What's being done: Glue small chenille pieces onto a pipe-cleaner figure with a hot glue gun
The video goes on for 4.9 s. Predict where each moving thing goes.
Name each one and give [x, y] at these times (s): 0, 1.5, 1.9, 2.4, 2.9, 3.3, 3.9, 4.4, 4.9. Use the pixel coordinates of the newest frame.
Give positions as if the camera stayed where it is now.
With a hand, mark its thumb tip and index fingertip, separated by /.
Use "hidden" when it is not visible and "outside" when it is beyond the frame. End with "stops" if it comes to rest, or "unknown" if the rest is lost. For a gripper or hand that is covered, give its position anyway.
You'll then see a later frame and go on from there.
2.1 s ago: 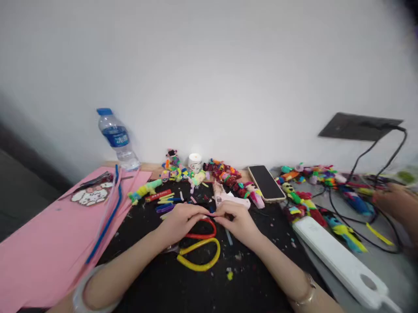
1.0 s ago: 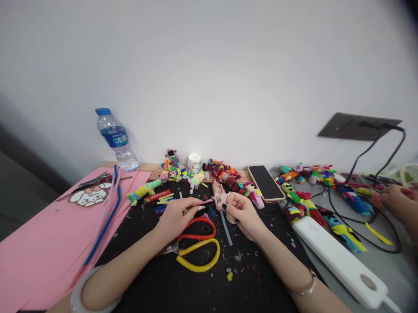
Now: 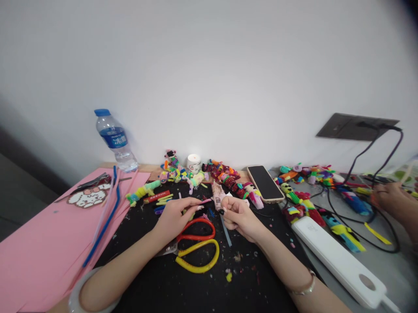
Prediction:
pink hot glue gun: [219, 196] [219, 196] [219, 196] [219, 196] [221, 199] [222, 200] [229, 198] [226, 200] [226, 200]
black and pink pipe-cleaner figure: [205, 203] [210, 214] [209, 212] [209, 214] [201, 200] [199, 197] [198, 196] [200, 199] [197, 197]
left hand: [198, 206]/[205, 203] [202, 215]/[210, 214] [205, 215]/[208, 210] [208, 215]/[210, 213] [199, 200]/[199, 200] [197, 197]/[194, 198] [196, 195]/[196, 192] [199, 199]/[199, 200] [198, 199]/[197, 198]
right hand: [220, 212]/[227, 210] [213, 215]/[215, 218] [212, 218]/[210, 213] [211, 221]/[213, 216] [233, 204]/[228, 193] [232, 208]/[229, 195] [223, 205]/[223, 200] [220, 208]/[219, 199] [222, 208]/[219, 201]

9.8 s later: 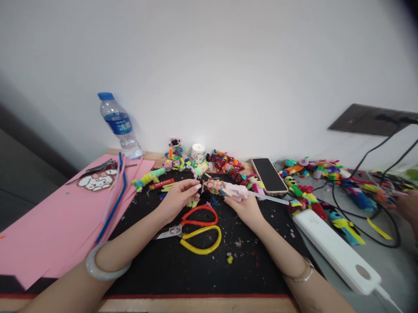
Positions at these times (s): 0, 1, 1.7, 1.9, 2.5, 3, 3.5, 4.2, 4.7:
black and pink pipe-cleaner figure: [202, 186] [197, 181] [196, 180] [197, 180] [198, 181] [201, 184] [205, 189] [210, 195] [209, 196]
left hand: [202, 187]/[201, 184] [197, 180]/[196, 178] [194, 179]/[194, 177] [195, 180]/[195, 177] [198, 181]/[197, 179] [199, 184]/[200, 182] [205, 190]/[205, 187] [208, 196]/[208, 195] [207, 195]/[208, 194]
right hand: [225, 197]/[223, 190] [239, 198]/[227, 186] [213, 205]/[207, 200] [213, 204]/[205, 200] [215, 202]/[206, 200] [225, 196]/[215, 195] [224, 196]/[220, 195] [219, 201]/[218, 200] [219, 201]/[218, 201]

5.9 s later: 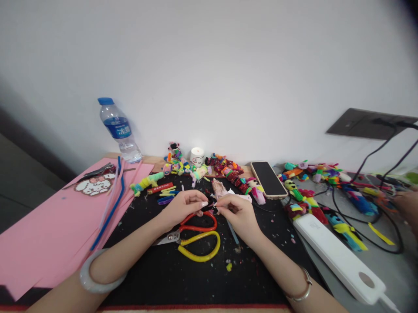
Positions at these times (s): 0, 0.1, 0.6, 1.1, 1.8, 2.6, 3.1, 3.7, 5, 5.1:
black and pink pipe-cleaner figure: [210, 207] [210, 207] [210, 207] [212, 206] [215, 205] [213, 204] [213, 205] [213, 203] [201, 189] [201, 189]
left hand: [209, 204]/[208, 203] [209, 204]/[207, 204] [211, 206]/[208, 206] [210, 206]/[209, 207] [212, 209]/[212, 203] [204, 204]/[209, 200] [203, 204]/[210, 204] [204, 205]/[209, 203] [198, 191]/[197, 188] [197, 191]/[196, 187]
right hand: [217, 207]/[216, 208] [217, 207]/[216, 208] [218, 206]/[216, 207] [218, 202]/[216, 200] [222, 201]/[224, 212] [220, 205]/[215, 200] [218, 205]/[216, 203] [218, 203]/[216, 199] [234, 203]/[228, 189] [234, 204]/[228, 189]

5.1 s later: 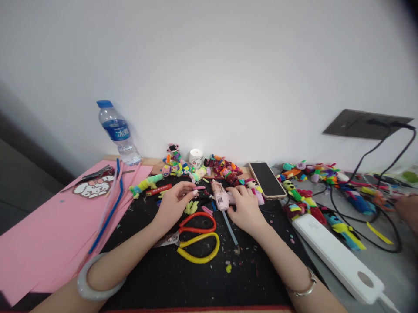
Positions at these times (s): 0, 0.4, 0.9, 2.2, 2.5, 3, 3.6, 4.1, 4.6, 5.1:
pink hot glue gun: [221, 197] [228, 191] [228, 196] [227, 197] [227, 196] [227, 195] [228, 193] [228, 193] [227, 191] [220, 200]
right hand: [233, 205]/[227, 190] [230, 197]/[227, 193] [222, 203]/[228, 202] [221, 203]/[227, 202] [223, 203]/[226, 201] [223, 202]/[225, 198] [224, 200]/[223, 193] [225, 200]/[224, 194] [227, 197]/[230, 198] [237, 205]/[226, 193]

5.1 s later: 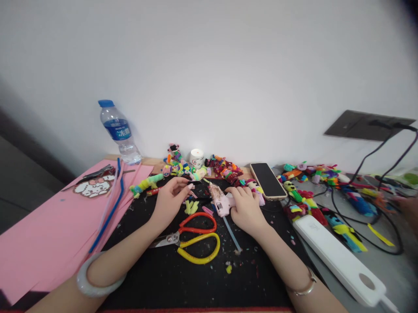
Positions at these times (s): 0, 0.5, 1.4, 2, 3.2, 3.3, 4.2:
pink hot glue gun: [221, 200] [217, 192] stops
black and pink pipe-cleaner figure: [195, 185] [196, 186] [201, 190] [205, 197] [207, 203] [207, 203] [211, 205]
short pink chenille piece: [208, 210] [208, 210] [214, 200] [212, 201] [210, 202] [210, 202] [214, 202]
left hand: [193, 185]/[189, 184] [194, 186]/[191, 185] [196, 192]/[196, 189] [202, 199]/[203, 196] [206, 204]/[206, 201] [206, 204]/[206, 202] [211, 207]/[206, 203]
right hand: [237, 206]/[227, 193] [214, 211]/[210, 206] [224, 201]/[217, 200] [224, 203]/[217, 202] [223, 203]/[213, 204] [223, 203]/[214, 205] [219, 206]/[213, 202]

